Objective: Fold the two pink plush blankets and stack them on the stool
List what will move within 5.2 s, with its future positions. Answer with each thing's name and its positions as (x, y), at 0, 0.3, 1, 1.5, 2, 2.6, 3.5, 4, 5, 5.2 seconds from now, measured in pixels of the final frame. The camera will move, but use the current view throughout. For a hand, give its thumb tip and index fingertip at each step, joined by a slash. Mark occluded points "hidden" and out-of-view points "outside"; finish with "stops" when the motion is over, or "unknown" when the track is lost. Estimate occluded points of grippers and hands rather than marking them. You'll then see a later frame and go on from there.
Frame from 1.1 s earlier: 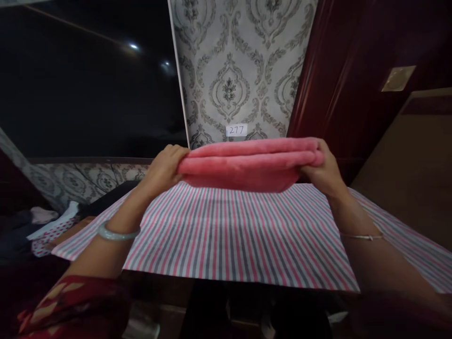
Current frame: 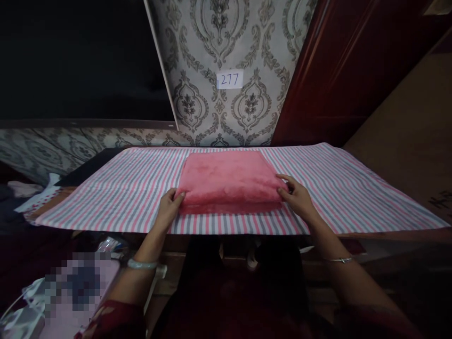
left hand: (189, 194)/(182, 200) (180, 188)/(177, 185) (225, 189)/(215, 172) (225, 186)/(215, 170) (234, 202)/(234, 185) (234, 204)/(235, 185) (222, 210)/(223, 193) (218, 217)/(218, 196) (212, 220)/(212, 199) (212, 221)/(212, 200)
right hand: (275, 191)/(273, 179) (272, 188)/(272, 177) (233, 180)/(233, 168) (233, 179)/(233, 167) (227, 172)/(223, 162) (242, 163)/(242, 156) (232, 197)/(226, 184) (207, 171)/(203, 162) (191, 178)/(184, 170) (192, 167)/(189, 163)

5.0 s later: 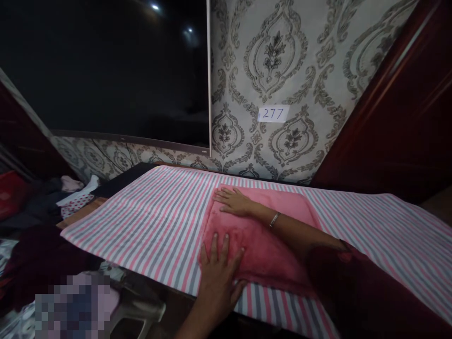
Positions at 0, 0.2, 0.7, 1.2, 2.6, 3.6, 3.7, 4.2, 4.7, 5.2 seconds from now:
left hand: (239, 277)/(243, 248) (238, 277)/(243, 249) (233, 270)/(240, 244) (272, 278)/(281, 250) (281, 214)/(284, 199) (233, 189)/(226, 185) (240, 196)/(233, 186) (285, 281)/(301, 256) (281, 278)/(302, 257) (285, 282)/(301, 257)
right hand: (218, 210)/(212, 199) (221, 197)/(217, 190) (227, 197)/(224, 186) (283, 221)/(282, 205) (287, 217)/(282, 202) (286, 201)/(283, 194) (287, 200)/(284, 192) (274, 206)/(270, 195) (285, 194)/(278, 191) (283, 192)/(282, 183)

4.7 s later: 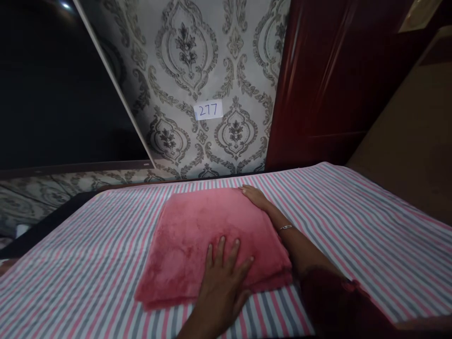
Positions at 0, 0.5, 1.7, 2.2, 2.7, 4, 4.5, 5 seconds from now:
pink plush blanket: (212, 239) (212, 239) (212, 239) (212, 239) (213, 242) (220, 238) (221, 234) (222, 238)
left hand: (241, 285)/(253, 257) (246, 288)/(253, 256) (199, 204)/(193, 197) (173, 211)/(166, 206) (165, 233)/(173, 231) (172, 217)/(163, 207) unknown
right hand: (241, 190)/(237, 188) (234, 191)/(234, 181) (226, 214)/(229, 199) (242, 204)/(245, 191) (264, 222)/(264, 212) (271, 222)/(278, 203) (248, 182)/(252, 183) (257, 191)/(259, 189)

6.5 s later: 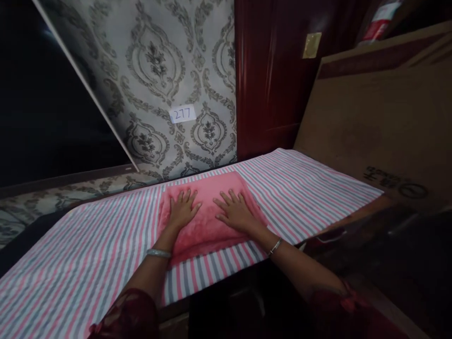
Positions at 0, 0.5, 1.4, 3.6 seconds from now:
pink plush blanket: (207, 213) (207, 213) (208, 213) (220, 198)
left hand: (199, 203)/(196, 191) (198, 225)/(196, 208) (170, 225)/(155, 221) (179, 191)/(184, 191)
right hand: (215, 215)/(213, 199) (243, 213)/(244, 199) (248, 204)/(255, 194) (247, 153)/(243, 161)

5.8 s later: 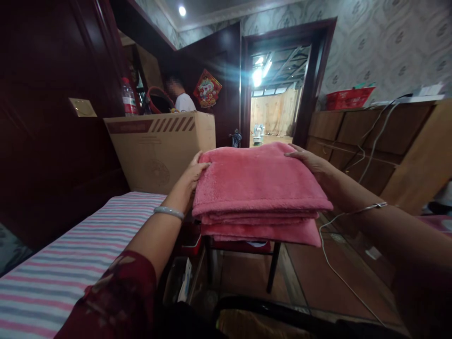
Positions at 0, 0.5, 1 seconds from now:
left hand: (213, 167)/(206, 153) (210, 168)/(205, 169) (214, 166)/(209, 161)
right hand: (282, 158)/(280, 147) (283, 157)/(280, 163) (279, 156)/(282, 149)

